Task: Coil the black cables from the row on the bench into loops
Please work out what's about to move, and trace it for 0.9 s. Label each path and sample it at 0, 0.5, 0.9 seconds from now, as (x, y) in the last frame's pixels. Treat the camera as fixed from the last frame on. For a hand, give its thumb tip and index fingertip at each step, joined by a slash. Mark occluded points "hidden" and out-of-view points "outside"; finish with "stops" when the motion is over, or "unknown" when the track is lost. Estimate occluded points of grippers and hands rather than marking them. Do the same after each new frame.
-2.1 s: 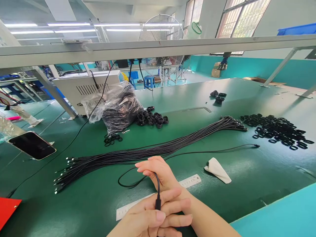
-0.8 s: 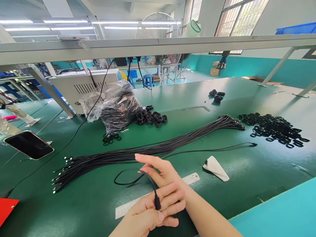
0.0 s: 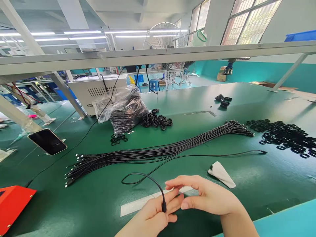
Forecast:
white cloth: (222, 174) (216, 171) (181, 191)
left hand: (170, 217)/(181, 184) (166, 208)/(173, 188) (168, 209)/(176, 200)
right hand: (180, 201)/(166, 185) (214, 169)/(215, 170) (179, 176)/(181, 179)

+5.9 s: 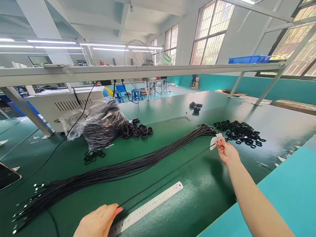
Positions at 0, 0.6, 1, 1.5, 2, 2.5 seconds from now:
black cable: (156, 182) (147, 179) (130, 189) stops
white cloth: (216, 141) (212, 139) (149, 189) (130, 205) (141, 219) (131, 210)
right hand: (220, 137)/(221, 138) (215, 138)/(222, 146) (154, 184)/(157, 186) (169, 168)/(158, 175) (178, 167)/(154, 166) (176, 167)/(161, 162)

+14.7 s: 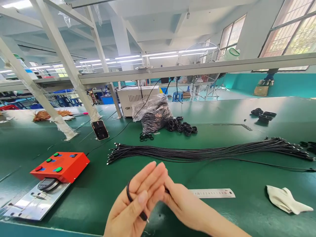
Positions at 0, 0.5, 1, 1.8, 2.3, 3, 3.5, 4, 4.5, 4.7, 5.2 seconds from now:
black cable: (129, 193) (152, 192) (162, 205) (154, 200) (166, 218) (167, 212) (147, 198) (158, 208) (151, 213) (141, 194) (148, 190)
left hand: (144, 188)/(149, 164) (161, 184)/(166, 171) (180, 214)/(189, 215) (157, 179)/(164, 170) (169, 195)/(185, 205) (181, 216)/(190, 203) (147, 178)/(154, 170) (162, 191)/(169, 188) (152, 186)/(165, 184) (137, 175)/(147, 163) (156, 182)/(156, 171)
right hand: (161, 192)/(156, 187) (177, 204)/(176, 209) (166, 190)/(169, 195) (173, 223)/(174, 224) (174, 199)/(176, 198) (171, 197)/(175, 197) (172, 223)/(168, 224) (171, 213)/(172, 217) (174, 189)/(167, 188) (178, 209)/(169, 203) (183, 222)/(182, 227)

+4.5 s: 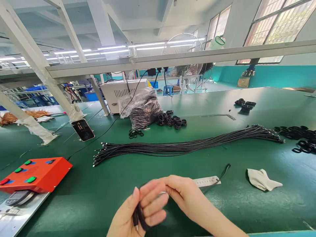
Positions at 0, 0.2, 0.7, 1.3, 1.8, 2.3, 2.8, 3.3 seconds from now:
black cable: (139, 214) (129, 195) (137, 190) (127, 207) (146, 197) (146, 204) (152, 209) (152, 207)
left hand: (140, 186)/(153, 182) (124, 176)/(134, 162) (145, 181)/(144, 169) (128, 189)/(134, 186) (155, 194)/(160, 188) (149, 193)/(155, 185) (154, 203)/(158, 189) (158, 205)/(162, 192)
right hand: (163, 186)/(156, 185) (168, 204)/(158, 199) (172, 217)/(171, 221) (168, 188)/(160, 183) (165, 195)/(162, 203) (162, 193)/(153, 179) outside/(137, 213) (151, 224)/(150, 228)

